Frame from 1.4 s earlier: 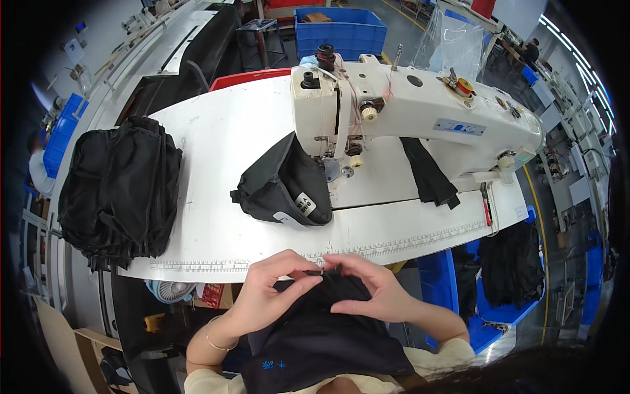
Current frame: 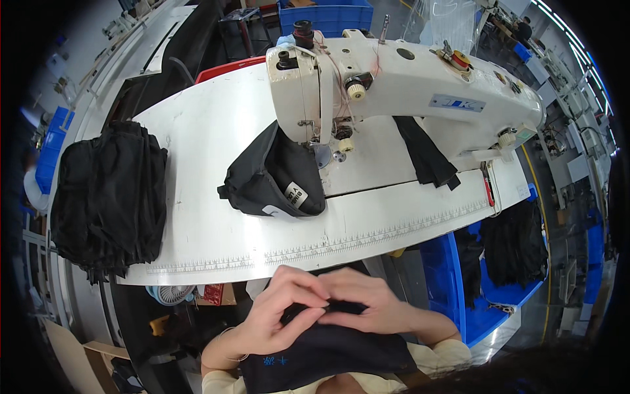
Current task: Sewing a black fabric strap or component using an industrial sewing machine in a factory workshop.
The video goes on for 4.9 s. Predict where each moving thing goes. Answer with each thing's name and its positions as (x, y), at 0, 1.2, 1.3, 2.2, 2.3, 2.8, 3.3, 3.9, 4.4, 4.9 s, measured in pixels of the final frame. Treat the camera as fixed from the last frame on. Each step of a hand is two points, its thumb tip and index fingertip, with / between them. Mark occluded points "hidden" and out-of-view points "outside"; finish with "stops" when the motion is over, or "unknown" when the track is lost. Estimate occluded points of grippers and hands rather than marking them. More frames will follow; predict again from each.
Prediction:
black fabric pouch: (273, 175) (273, 175) (273, 175) (273, 175) (273, 175) (273, 175) (273, 175) (273, 175) (249, 149) (251, 158)
black fabric binding strip: (329, 305) hidden hidden hidden hidden hidden (320, 225) (326, 241) (324, 224) (325, 238)
left hand: (311, 309)/(313, 303) (295, 216)/(302, 196) (294, 214)/(302, 194) (296, 232)/(304, 205) (297, 232)/(304, 205) (291, 215)/(303, 196) (299, 217)/(308, 201) (291, 212)/(303, 187) (289, 201)/(296, 185) (298, 201)/(303, 183)
right hand: (330, 316)/(320, 291) (343, 209)/(342, 203) (343, 210)/(342, 204) (334, 224)/(331, 218) (334, 223)/(330, 217) (341, 228)/(340, 221) (332, 216)/(323, 204) (321, 217)/(316, 205) (342, 198)/(337, 190) (330, 206)/(323, 195)

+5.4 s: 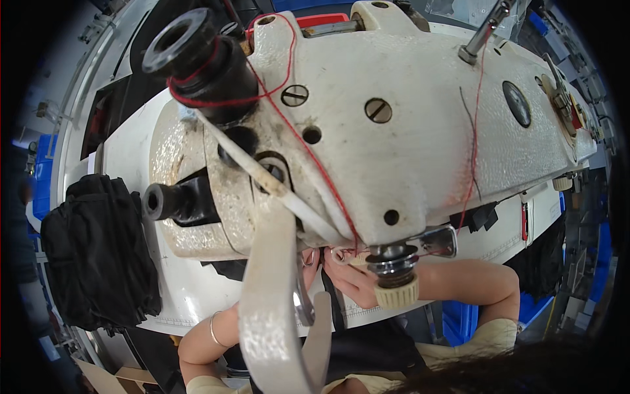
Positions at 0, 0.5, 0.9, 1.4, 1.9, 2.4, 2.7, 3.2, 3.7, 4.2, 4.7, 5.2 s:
black fabric pouch: (230, 268) (238, 274) (221, 238) (273, 255) (265, 253) (262, 259) (276, 259) (276, 260) (279, 260) (265, 264) hidden hidden
black fabric binding strip: (334, 295) (338, 318) (341, 336) (333, 284) (331, 275) (331, 274) (333, 277) (333, 276) (334, 274) (342, 284) (350, 294) (358, 304)
left hand: (287, 267)/(306, 253) (307, 275)/(315, 253) (292, 253)/(299, 236) (312, 336)/(313, 330) (267, 326)/(277, 315) (291, 337)/(302, 323) (313, 326)/(322, 314) (316, 329)/(327, 314) (316, 332)/(331, 312) (309, 282)/(323, 259) (287, 255)/(294, 233) (292, 253)/(303, 238)
right hand: (352, 277)/(340, 260) (350, 283)/(337, 264) (346, 263)/(326, 250) (341, 342)/(327, 311) (356, 339)/(345, 327) (358, 334)/(347, 324) (356, 335)/(349, 324) (356, 340)/(346, 326) (355, 342)/(346, 327) (351, 304)/(339, 287) (351, 261)/(343, 255) (349, 266)/(354, 263)

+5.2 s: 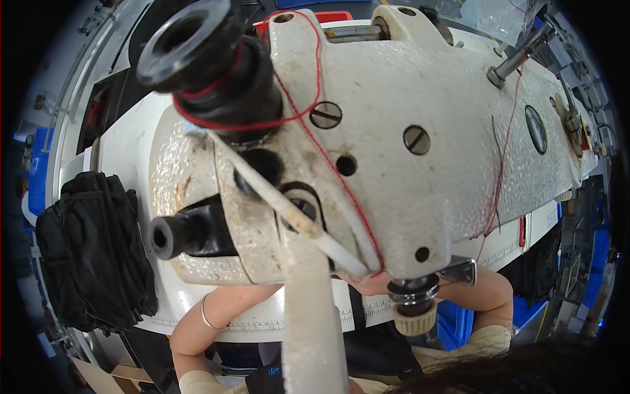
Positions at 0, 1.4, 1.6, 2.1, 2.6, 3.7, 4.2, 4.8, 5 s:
black fabric pouch: hidden (248, 269) (251, 292) (201, 253) (205, 253) (198, 204) (226, 237) (227, 241) (239, 251)
black fabric binding strip: (357, 307) (322, 323) (321, 287) (334, 280) (313, 288) (325, 263) (330, 304) (330, 304) (326, 259)
left hand: (291, 256)/(303, 241) (301, 313)/(317, 294) (269, 270)/(268, 265) (291, 255)/(270, 212) (283, 252)/(287, 223) (210, 262)/(211, 237) (201, 287)/(195, 272) (284, 274)/(271, 250) (296, 255)/(300, 238)
right hand: (349, 270)/(353, 267) (343, 357)/(314, 350) (328, 307)/(330, 302) (304, 245)/(298, 238) (324, 288)/(309, 284) (350, 322)/(327, 314) (259, 248)/(252, 233) (315, 315)/(296, 288) (344, 326)/(318, 303)

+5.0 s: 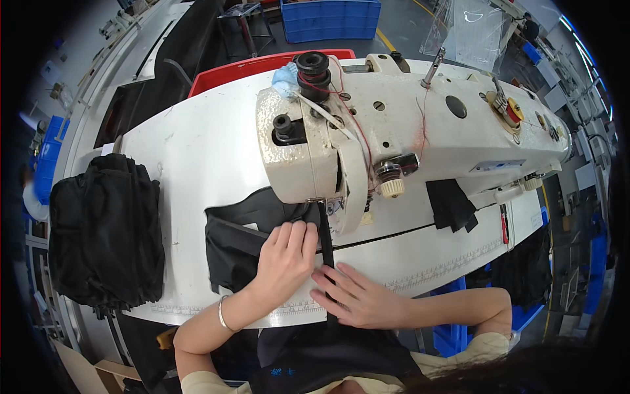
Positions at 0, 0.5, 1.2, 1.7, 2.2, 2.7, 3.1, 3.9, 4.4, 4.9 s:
black fabric pouch: (254, 236) (222, 235) (223, 263) (225, 263) (226, 262) (227, 260) (216, 248) (223, 247) (224, 236) (235, 223)
black fabric binding strip: (328, 254) (326, 264) (323, 277) (322, 281) (322, 279) hidden hidden (319, 286) (319, 287) (320, 278)
left hand: (303, 244)/(308, 227) (298, 240)/(308, 225) (298, 257)/(297, 248) (300, 242)/(307, 228) (302, 242)/(309, 226) (301, 259)/(309, 237) (294, 246)/(306, 230) (296, 242)/(309, 229) (300, 243)/(311, 226) (305, 225)/(305, 215)
right hand: (343, 318)/(320, 290) (338, 251)/(325, 237) (343, 263)/(344, 256) (347, 268)/(350, 261) (344, 265)/(347, 259) (343, 263)/(339, 254) (338, 259)/(333, 252) (348, 263)/(345, 256) (342, 253)/(334, 242) (345, 248)/(326, 235)

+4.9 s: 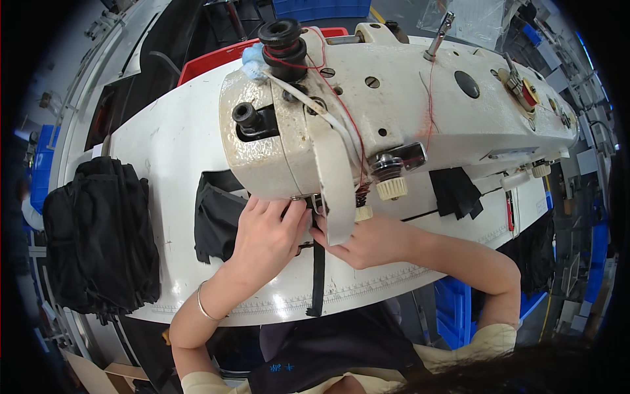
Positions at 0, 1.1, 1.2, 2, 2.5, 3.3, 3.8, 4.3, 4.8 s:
black fabric pouch: (224, 219) (225, 262) (225, 263) (256, 229) (282, 247) (279, 258) (279, 268) (260, 258) hidden
black fabric binding strip: (318, 271) (323, 265) (323, 266) (326, 269) (328, 257) (333, 261) (334, 264) hidden hidden
left hand: (299, 216)/(298, 206) (303, 249)/(307, 226) (304, 249)/(308, 228) (292, 284)/(294, 276) (307, 311)/(318, 304) (317, 304)/(324, 290) (319, 305)/(325, 291) (301, 274)/(318, 258) (292, 241)/(296, 223)
right hand: (343, 238)/(321, 225) (344, 256)/(341, 248) (343, 257)/(340, 248) (348, 281)/(335, 274) (351, 300)/(341, 290) (357, 302)/(347, 291) (356, 305)/(346, 293) (351, 277)/(341, 263) (348, 250)/(346, 243)

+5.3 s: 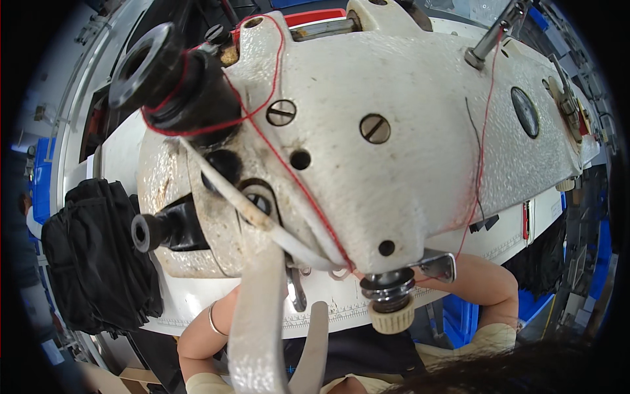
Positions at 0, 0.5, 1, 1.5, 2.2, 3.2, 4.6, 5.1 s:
black fabric pouch: hidden hidden (242, 257) (243, 260) (246, 266) (473, 264) hidden hidden
black fabric pouch: hidden hidden hidden hidden hidden hidden (29, 200) (231, 264)
left hand: (295, 262)/(297, 256) (300, 271)/(305, 250) (297, 261)/(312, 245) (288, 230)/(294, 220) (306, 330)/(304, 325) (327, 307)/(336, 287) (103, 262)/(96, 254) (284, 281)/(275, 273)
right hand: (347, 256)/(341, 247) (346, 258)/(338, 248) (352, 209)/(350, 212) (350, 241)/(348, 234) (325, 256)/(314, 257) (448, 279)/(459, 263) unknown

